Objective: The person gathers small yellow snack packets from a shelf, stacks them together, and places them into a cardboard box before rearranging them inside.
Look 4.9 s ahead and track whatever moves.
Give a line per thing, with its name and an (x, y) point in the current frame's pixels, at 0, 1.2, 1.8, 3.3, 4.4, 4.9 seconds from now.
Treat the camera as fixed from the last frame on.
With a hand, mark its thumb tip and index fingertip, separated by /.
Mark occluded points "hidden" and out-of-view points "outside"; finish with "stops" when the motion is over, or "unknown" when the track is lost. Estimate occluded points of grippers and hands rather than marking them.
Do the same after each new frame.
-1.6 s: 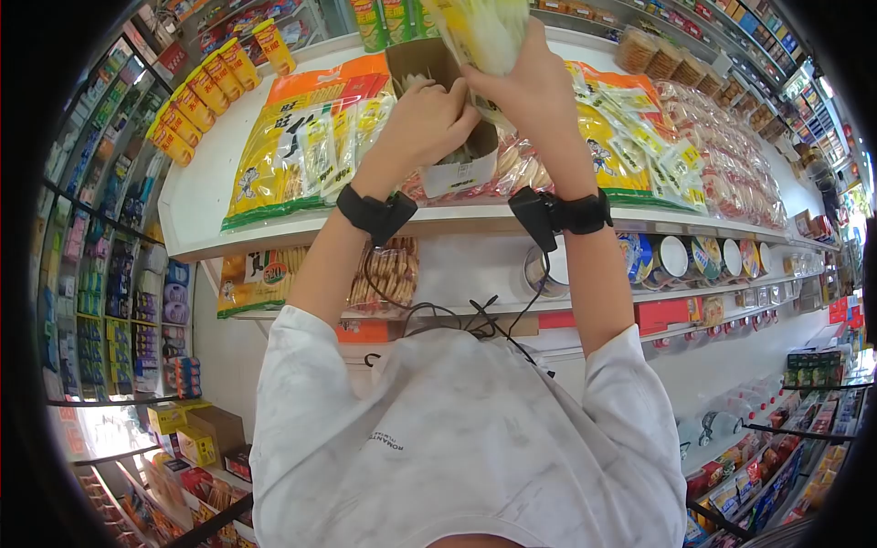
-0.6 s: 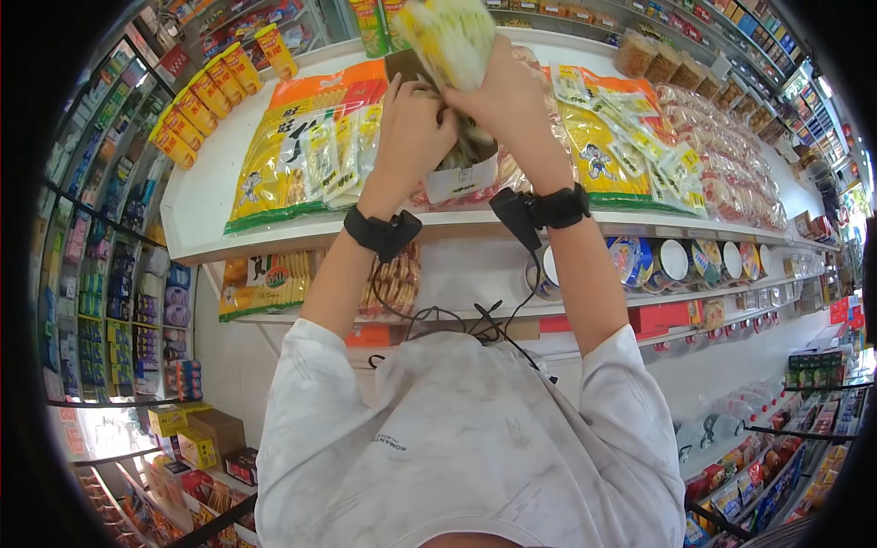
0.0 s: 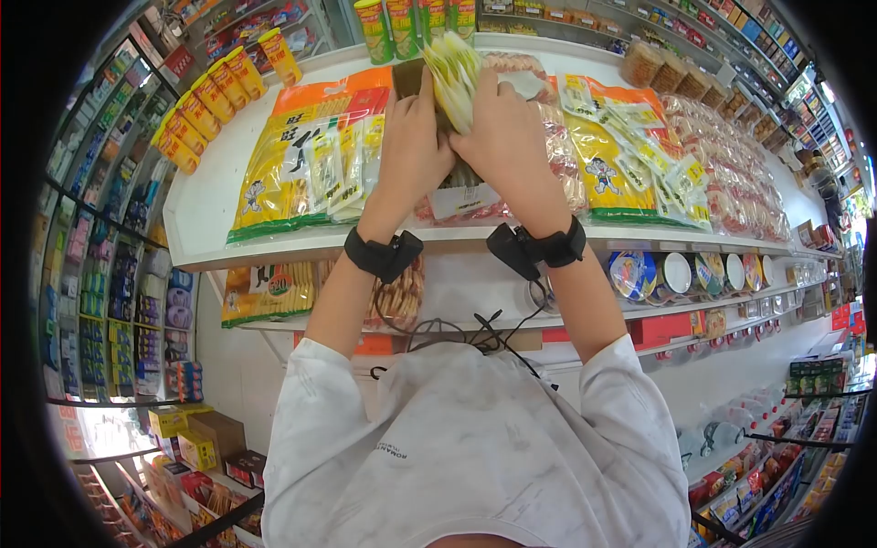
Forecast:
stack of small yellow snack packets: (454, 82) (457, 105) (460, 125) (461, 142) (447, 111) (443, 118)
left hand: (439, 130)/(427, 70) (456, 110)/(423, 72) (442, 96)/(428, 73) (467, 117)/(452, 85) (479, 129)/(462, 97) (476, 154)/(466, 110)
right hand: (457, 137)/(488, 81) (469, 129)/(482, 86) (489, 123)/(491, 100) (478, 136)/(480, 120) (510, 132)/(519, 109) (488, 165)/(494, 156)

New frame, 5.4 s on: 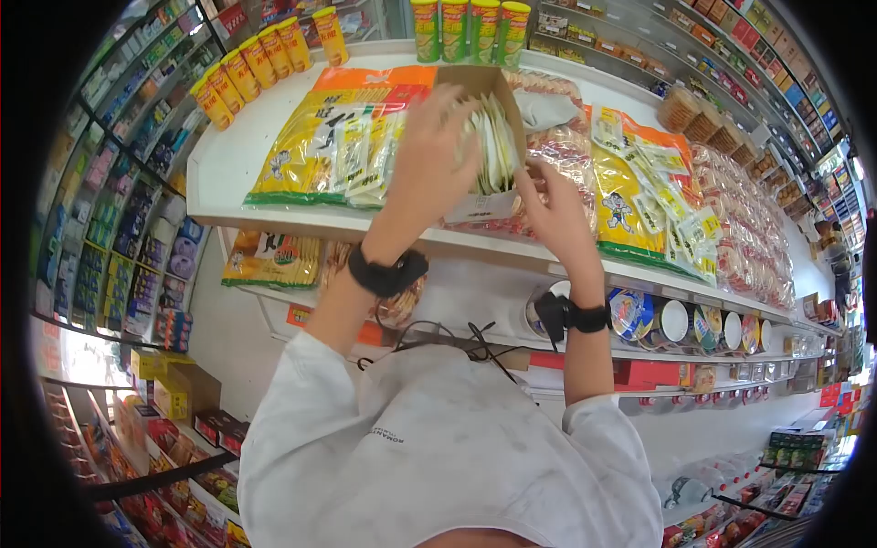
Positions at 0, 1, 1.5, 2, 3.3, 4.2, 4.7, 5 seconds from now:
large bunch of small yellow snack packets: (680, 216) (680, 216) (692, 225) (536, 261) (564, 246) (578, 266) (591, 260) (600, 251)
left hand: (476, 141)/(467, 102) (468, 177)/(449, 150) (526, 241)/(536, 246) (554, 266)/(567, 254) (560, 226)/(577, 235) (572, 288)/(579, 239) (562, 298)/(580, 251) (587, 284)/(590, 243)
right hand: (520, 179)/(524, 166) (593, 171)/(611, 152) (660, 197)/(660, 189) (646, 248)/(661, 212) (580, 311)/(567, 269) (604, 271)/(611, 253) (600, 268)/(623, 249) (603, 264)/(624, 248)

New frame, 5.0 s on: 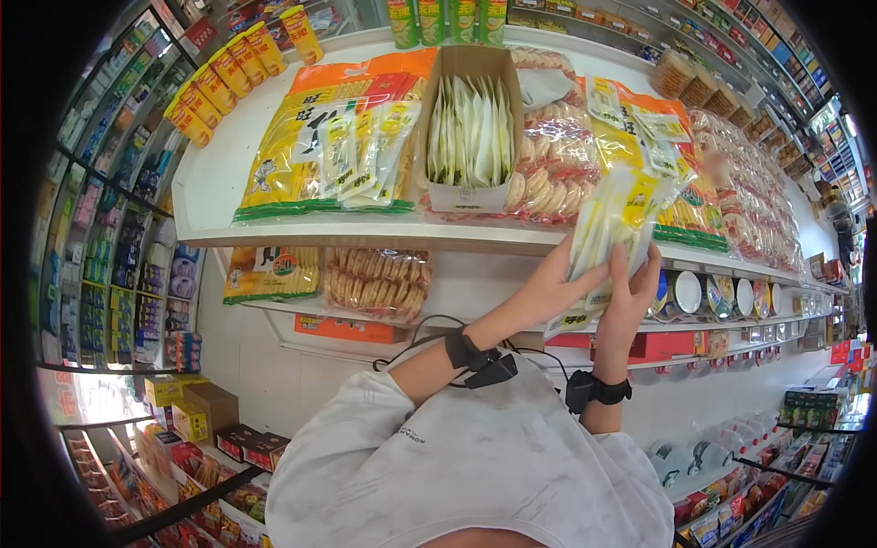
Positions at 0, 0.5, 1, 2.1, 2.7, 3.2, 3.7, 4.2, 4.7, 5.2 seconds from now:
large bunch of small yellow snack packets: (611, 230) (645, 219) (620, 174) (570, 133) (578, 223) (598, 208) (580, 216) (586, 202) (572, 223) (565, 233)
left hand: (605, 271)/(603, 226) (616, 256)/(626, 185) (605, 201)/(588, 146) (580, 184)/(568, 163) (581, 234)/(591, 235) (591, 222)/(588, 207) (569, 219)/(574, 210) (571, 218)/(584, 209) (566, 236)/(580, 226) (562, 252)/(572, 240)
right hand: (620, 248)/(639, 228) (610, 259)/(626, 220) (609, 193)/(619, 166) (639, 182)/(663, 158) (664, 216)/(672, 208) (594, 292)/(595, 267) (619, 271)/(631, 246) (564, 291)/(594, 234) (646, 193)/(641, 183) (636, 151)/(643, 154)

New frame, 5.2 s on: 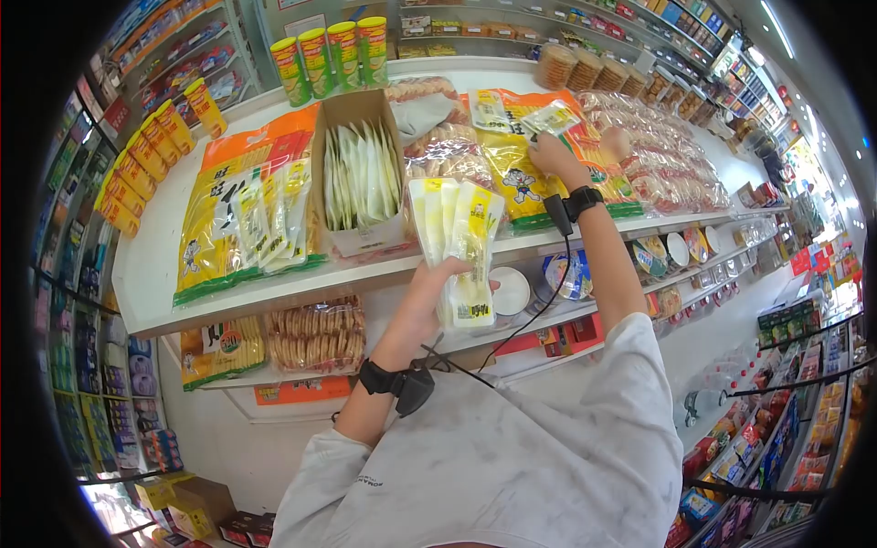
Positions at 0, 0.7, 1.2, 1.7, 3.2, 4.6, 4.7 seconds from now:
large bunch of small yellow snack packets: (459, 244) (456, 239) (452, 240) (466, 238) (478, 214) (442, 142) (393, 120)
left hand: (465, 263)/(476, 249) (460, 257)/(470, 245) (454, 255)/(475, 244) (443, 226)/(473, 218) (500, 252)/(453, 198) (472, 203)/(422, 162) (436, 166)/(389, 142)
right hand: (528, 149)/(536, 149) (489, 134)/(496, 122) (516, 130)/(520, 129) (522, 284)/(522, 275) (474, 246)/(500, 213) (417, 230)/(456, 154) (386, 203)/(440, 118)

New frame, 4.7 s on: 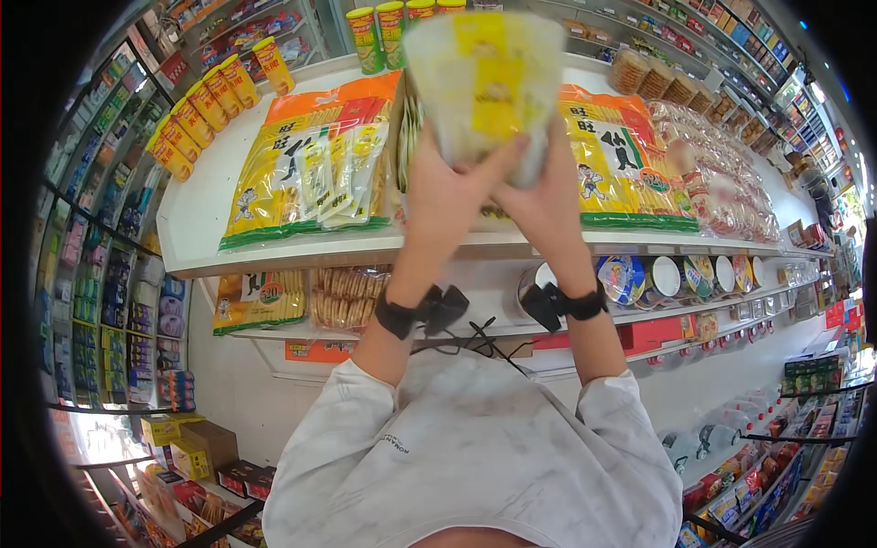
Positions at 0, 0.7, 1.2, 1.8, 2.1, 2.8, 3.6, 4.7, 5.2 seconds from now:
large bunch of small yellow snack packets: (485, 93) (429, 74) (433, 84) (432, 70) (530, 80) (588, 159) stops
small bunch of yellow snack packets: (341, 175) (341, 175) (341, 175) (341, 175) (341, 175) (339, 168) (357, 159) (362, 154) (298, 188)
left hand: (524, 143)/(477, 114) (461, 102)/(405, 85) (451, 113)/(389, 90) (447, 114)/(384, 73) (515, 165)/(441, 66) (372, 186)/(312, 172) (372, 180)/(340, 167) (355, 189)/(337, 164) (288, 193)/(291, 180)
right hand: (468, 172)/(529, 100) (423, 130)/(467, 79) (425, 131)/(457, 88) (408, 141)/(496, 52) (478, 172)/(496, 121) (551, 179)/(590, 162) (547, 187)/(586, 169) stops

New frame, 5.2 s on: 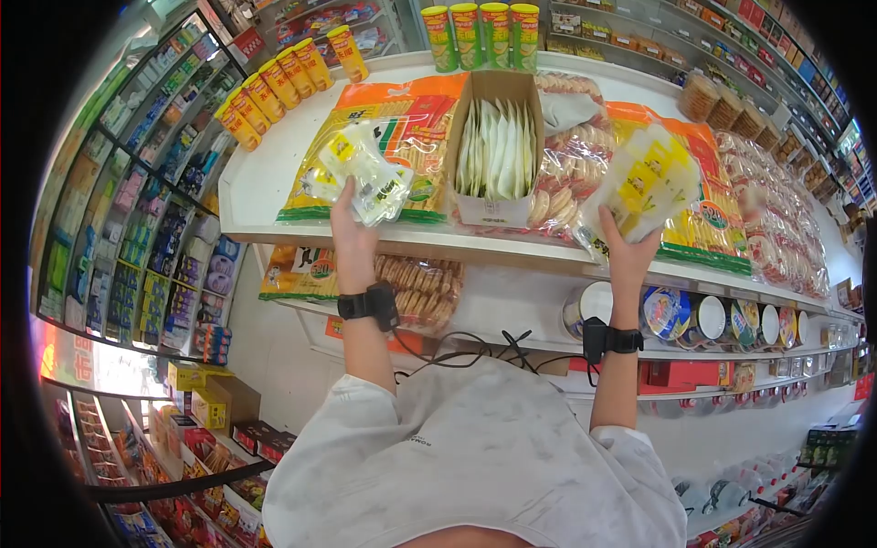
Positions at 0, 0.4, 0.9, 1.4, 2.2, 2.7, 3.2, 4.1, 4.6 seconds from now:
large bunch of small yellow snack packets: (644, 182) (644, 185) (641, 187) (650, 190) (646, 180) (636, 174) (601, 161) (622, 168) (628, 173)
small bunch of yellow snack packets: (359, 174) (382, 178) (414, 157) (606, 197) hidden hidden hidden hidden hidden
left hand: (349, 177)/(354, 165) (378, 183)/(382, 172) (441, 215)/(424, 184) (613, 258)/(610, 210) (606, 221)/(607, 157) (642, 226)/(599, 151) (615, 193)/(584, 152) (604, 190)/(594, 158) (619, 201)/(585, 159)
right hand: (603, 210)/(640, 195) (603, 211)/(640, 195) (601, 209)/(639, 193) (626, 207)/(643, 192) (604, 211)/(674, 200) (591, 217)/(671, 187) (584, 234)/(647, 183) (577, 215)/(642, 183) (598, 214)/(643, 190)

